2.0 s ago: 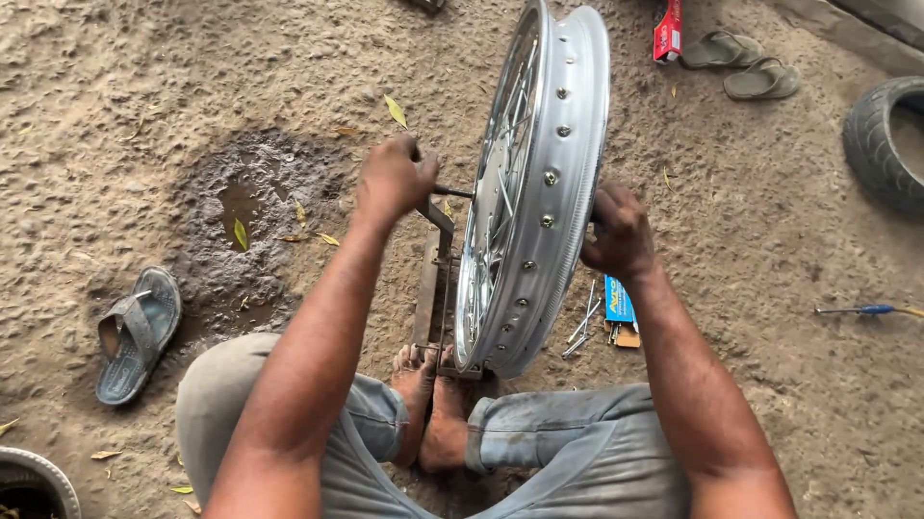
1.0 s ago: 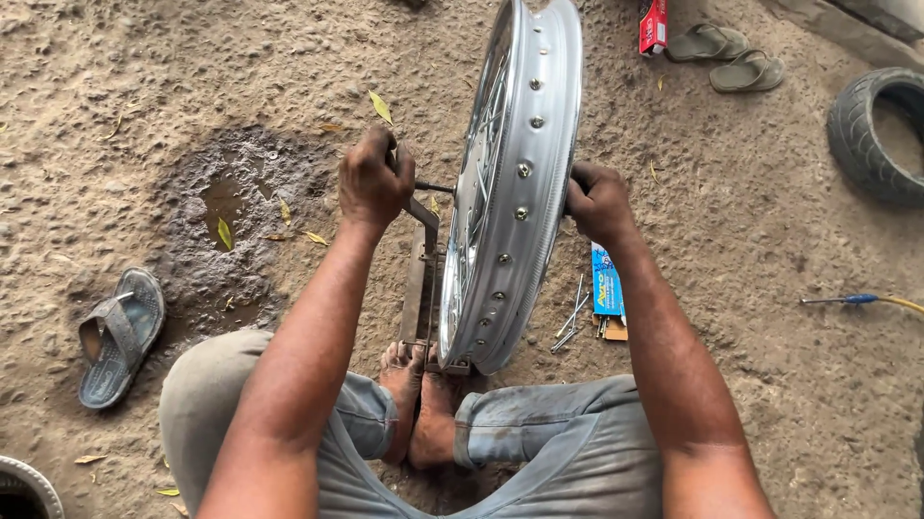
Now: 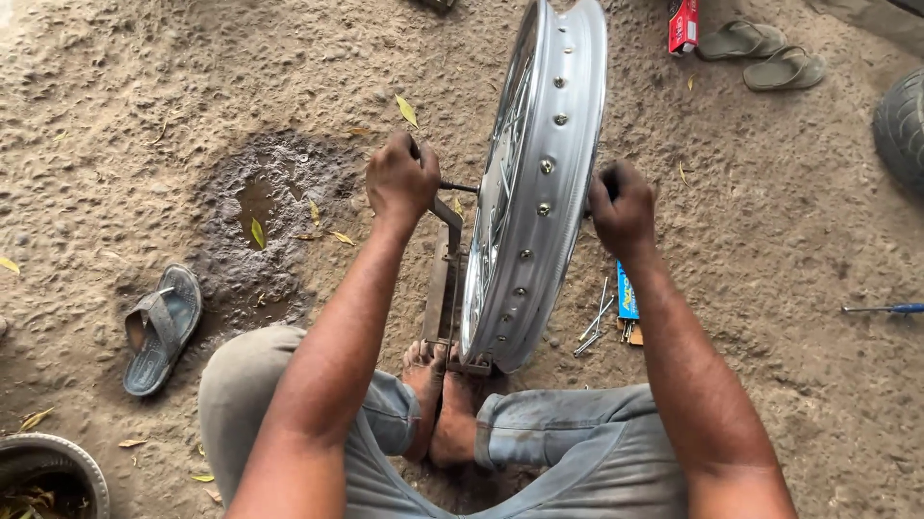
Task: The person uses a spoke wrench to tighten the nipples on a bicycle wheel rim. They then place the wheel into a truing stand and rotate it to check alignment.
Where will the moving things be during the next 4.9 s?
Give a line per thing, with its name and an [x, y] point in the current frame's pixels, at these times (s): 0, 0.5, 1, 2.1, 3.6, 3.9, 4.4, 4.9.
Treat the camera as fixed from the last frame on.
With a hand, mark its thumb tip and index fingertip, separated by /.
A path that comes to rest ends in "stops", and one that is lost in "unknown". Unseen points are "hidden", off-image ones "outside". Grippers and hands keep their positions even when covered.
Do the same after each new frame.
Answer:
silver spoked wheel rim: [531, 185] [535, 179] [539, 186] [553, 175] [530, 208] [533, 208] [524, 197] [527, 193]
left hand: [424, 148]/[414, 156] [431, 151]/[419, 158] [435, 150]/[419, 155] [447, 143]/[432, 155] [428, 136]/[411, 158] [426, 138]/[413, 155] [452, 184]/[458, 179] [464, 187]/[461, 193]
right hand: [595, 183]/[600, 195] [593, 181]/[602, 195] [590, 189]/[599, 193] [590, 188]/[599, 182] [589, 182]/[604, 199] [596, 186]/[605, 203] [539, 215]/[547, 198] [535, 214]/[540, 207]

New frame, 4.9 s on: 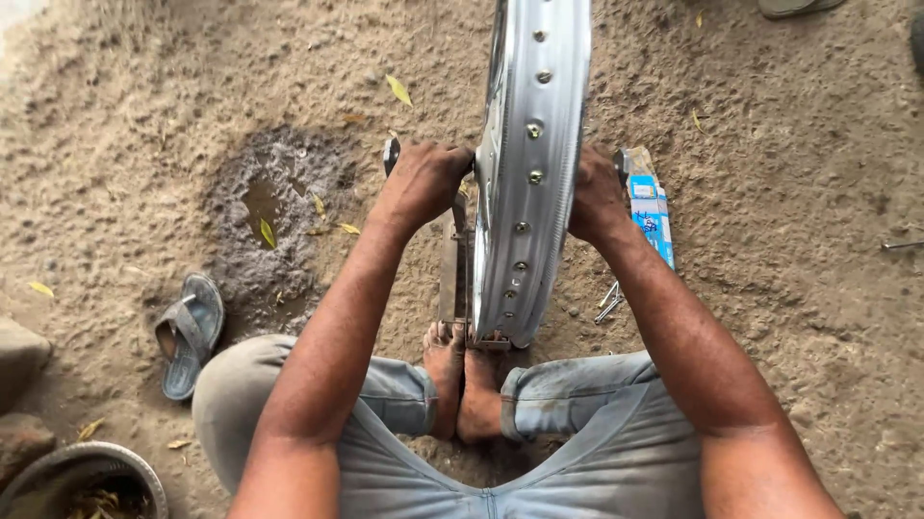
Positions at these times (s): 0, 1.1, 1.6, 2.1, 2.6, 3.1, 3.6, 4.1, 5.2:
silver spoked wheel rim: [530, 161] [529, 147] [523, 182] [493, 191] [486, 195] [540, 188] [579, 161] [575, 170] [548, 185]
left hand: [464, 163]/[462, 169] [476, 159]/[469, 160] [469, 157]/[461, 160] [455, 155]/[451, 163] [448, 155]/[453, 162] [472, 162]/[474, 156] [498, 155]/[493, 153] [498, 152]/[488, 155] [484, 159]/[477, 158]
right hand: [541, 183]/[545, 174] [546, 142]/[538, 146] [540, 312]/[543, 284] [515, 296]/[493, 293] [519, 289]/[483, 294] [510, 296]/[504, 285] [526, 288]/[529, 287] [603, 269]/[587, 252] [509, 319]/[513, 294]

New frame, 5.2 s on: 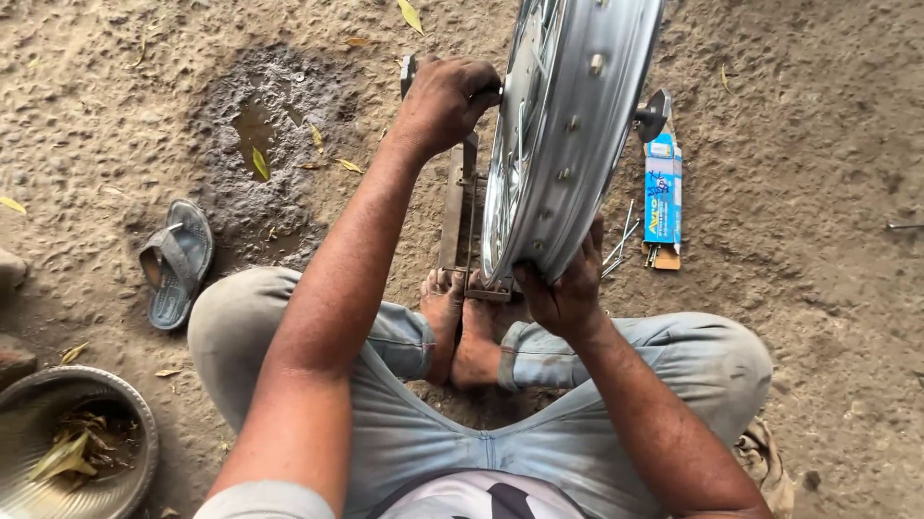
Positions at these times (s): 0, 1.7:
silver spoked wheel rim: [569, 127] [398, 104]
left hand: [500, 95]/[492, 94] [370, 57]/[357, 70]

